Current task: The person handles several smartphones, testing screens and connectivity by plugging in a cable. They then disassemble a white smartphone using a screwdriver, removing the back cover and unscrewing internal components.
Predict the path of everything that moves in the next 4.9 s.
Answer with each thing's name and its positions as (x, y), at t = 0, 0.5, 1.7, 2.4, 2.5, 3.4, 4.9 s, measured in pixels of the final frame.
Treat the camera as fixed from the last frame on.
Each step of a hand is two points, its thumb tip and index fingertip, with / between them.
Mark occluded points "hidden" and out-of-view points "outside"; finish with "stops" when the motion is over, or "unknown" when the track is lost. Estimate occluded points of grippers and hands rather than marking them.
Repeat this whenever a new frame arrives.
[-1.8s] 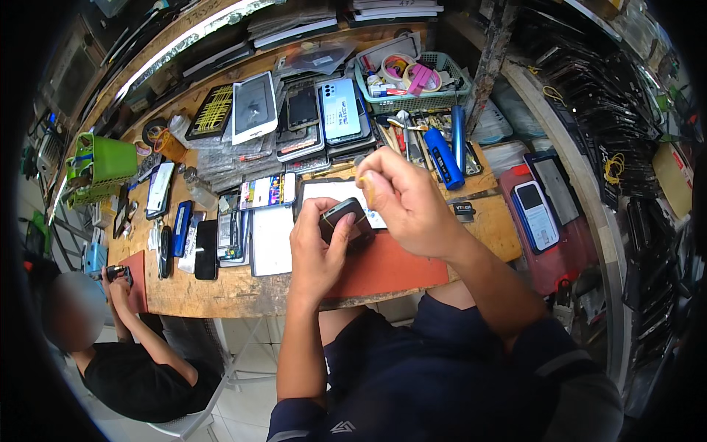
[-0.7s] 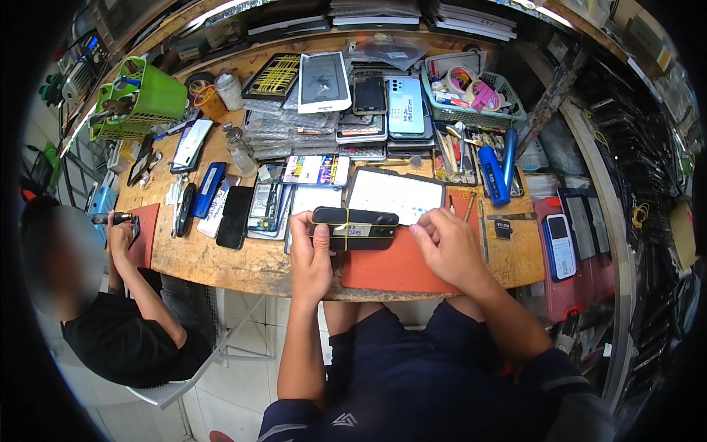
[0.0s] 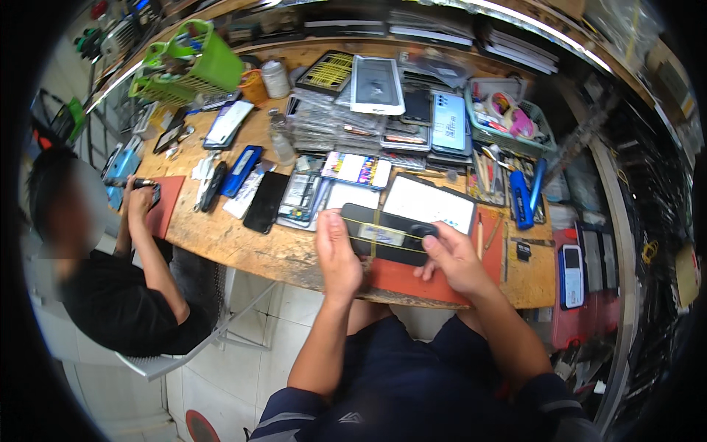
black phone with yellow rubber band: (386, 235) (392, 225) (174, 138) (167, 139) stops
black-edged phone with white icon screen: (431, 206) (431, 206) (431, 206) (431, 206) (431, 206) (455, 205) (592, 259)
left hand: (332, 215)/(349, 215) (379, 264)/(381, 254) (174, 136)/(181, 138) (183, 123)/(184, 122) (186, 125)/(190, 124) (349, 251)/(320, 222) (321, 251)/(304, 232)
right hand: (426, 238)/(414, 234) (417, 216)/(398, 212) (319, 300)/(290, 273) (320, 297)/(290, 274) (319, 296)/(289, 272) (464, 243)/(476, 184) (583, 291)/(603, 291)

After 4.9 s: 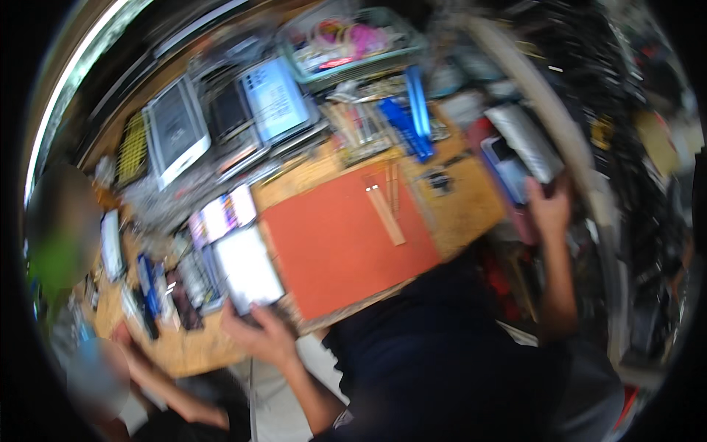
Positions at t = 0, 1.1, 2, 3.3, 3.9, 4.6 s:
blue phone with colorful screen: (222, 215) (218, 228) (268, 279) (292, 387) (239, 296) (246, 269)
loose black phone display panel: (230, 109) (230, 109) (230, 109) (230, 109) (259, 102) (414, 151)
left hand: (252, 308)/(227, 302) (255, 305)/(232, 303) (237, 284)/(260, 247) (263, 401)/(262, 363) (208, 302)/(224, 267) (219, 272)/(230, 248)
right hand: (531, 179)/(553, 165) (242, 242)/(222, 197) (359, 264)/(353, 253) (312, 205)/(310, 194) (296, 101)/(296, 115) (397, 177)/(405, 212)

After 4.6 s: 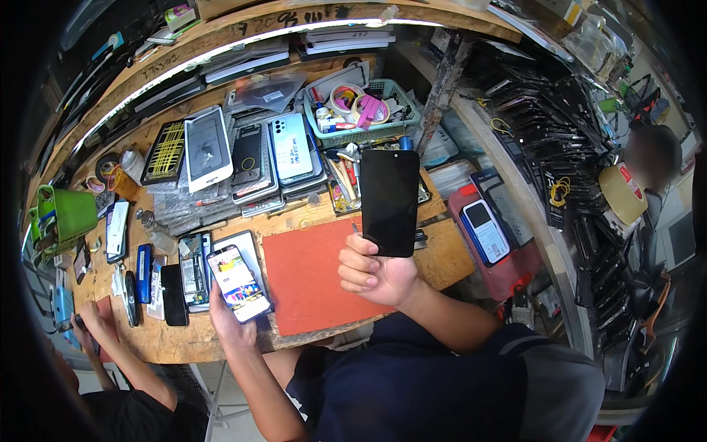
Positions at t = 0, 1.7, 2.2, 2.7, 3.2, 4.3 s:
loose black phone display panel: (389, 202) (231, 165) (205, 138) (218, 131) (274, 157) (247, 149)
white phone screen box: (208, 148) (208, 148) (208, 148) (221, 146) (275, 170) (251, 160)
left hand: (213, 280)/(228, 263) (209, 312)/(213, 312) (205, 316)/(218, 315) (204, 316)/(217, 317) (205, 314)/(219, 316) (210, 360)/(223, 359)
right hand: (376, 223)/(380, 253) (263, 182)/(260, 185) (232, 138)/(243, 147) (233, 130)/(240, 138) (288, 163)/(289, 171) (368, 257)/(371, 242)

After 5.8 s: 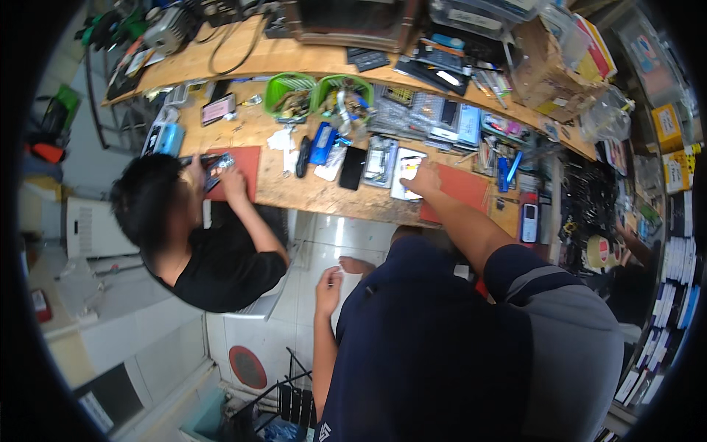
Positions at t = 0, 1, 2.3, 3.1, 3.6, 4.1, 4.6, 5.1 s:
blue phone with colorful screen: (410, 175) (398, 194) (305, 426) outside outside outside outside outside
black slatted folding chair: (289, 403) (289, 403) (284, 414) (318, 432) stops
left hand: (333, 278)/(334, 275) (299, 321)/(298, 318) (318, 431)/(320, 424) outside outside outside outside outside
right hand: (404, 182)/(426, 162) (407, 211)/(404, 199) (240, 406)/(240, 407) (237, 416)/(237, 412) outside outside outside outside

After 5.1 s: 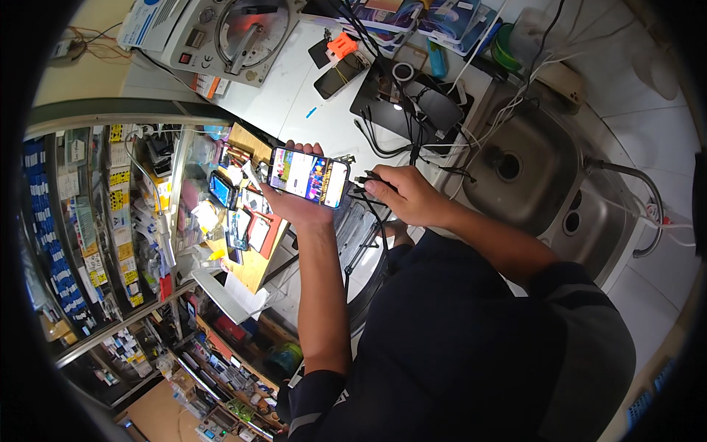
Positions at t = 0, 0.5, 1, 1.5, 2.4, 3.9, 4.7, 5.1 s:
blue phone with colorful screen: (308, 177) (311, 177) (319, 178) (319, 175) (373, 163) (377, 114) stops
black multi-head charging cable: (370, 182) (369, 191) (376, 192) (381, 189) hidden (399, 178) stops
cased phone with baby wallpaper: (437, 108) (437, 108) (437, 108) (437, 108) (437, 108) (437, 108) (439, 111) (367, 162)
left hand: (259, 178)/(286, 144) (259, 183)/(287, 143) (263, 181)/(298, 146) (265, 182)/(302, 144) (340, 152)/(367, 141) (374, 310)/(360, 307) (373, 311)/(357, 304) (370, 244)/(355, 216)
right hand: (366, 184)/(380, 190) (364, 198)/(384, 201) (368, 200)/(379, 205) (372, 196)/(377, 201) (383, 197)/(391, 157) (418, 163)/(424, 153) (436, 141)/(457, 96) (373, 184)/(380, 140)

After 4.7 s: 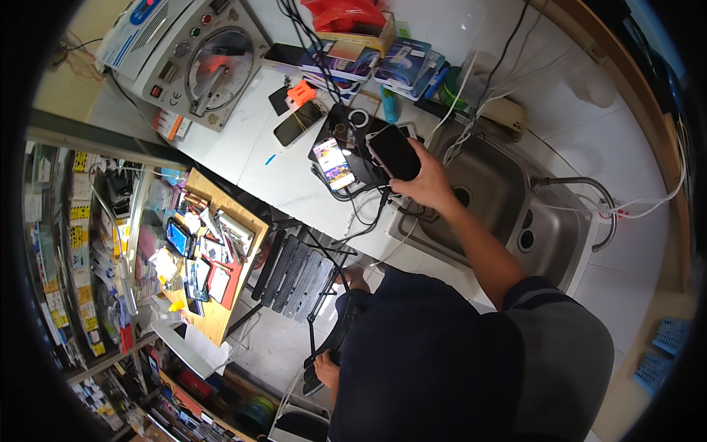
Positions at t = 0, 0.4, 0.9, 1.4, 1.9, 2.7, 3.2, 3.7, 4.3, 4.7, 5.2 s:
cased phone with baby wallpaper: (394, 154) (334, 203) (322, 205) (324, 208) (326, 208) (246, 297) (310, 356) (315, 430) outside outside (213, 430)
left hand: (343, 354)/(326, 349) (338, 285)/(320, 259) (330, 257)/(317, 232) (331, 260)/(317, 234) (334, 262)/(320, 235) (219, 312)/(229, 288) (278, 372)/(285, 349) outside/(299, 427) outside outside (215, 441)/(212, 430)
right hand: (392, 182)/(410, 139) (341, 225)/(343, 183) (356, 249)/(341, 183) (358, 252)/(342, 185) (348, 232)/(340, 189) (339, 265)/(344, 260) (318, 322)/(309, 316) (305, 426)/(319, 423) outside outside/(246, 440) (207, 428)/(212, 427)

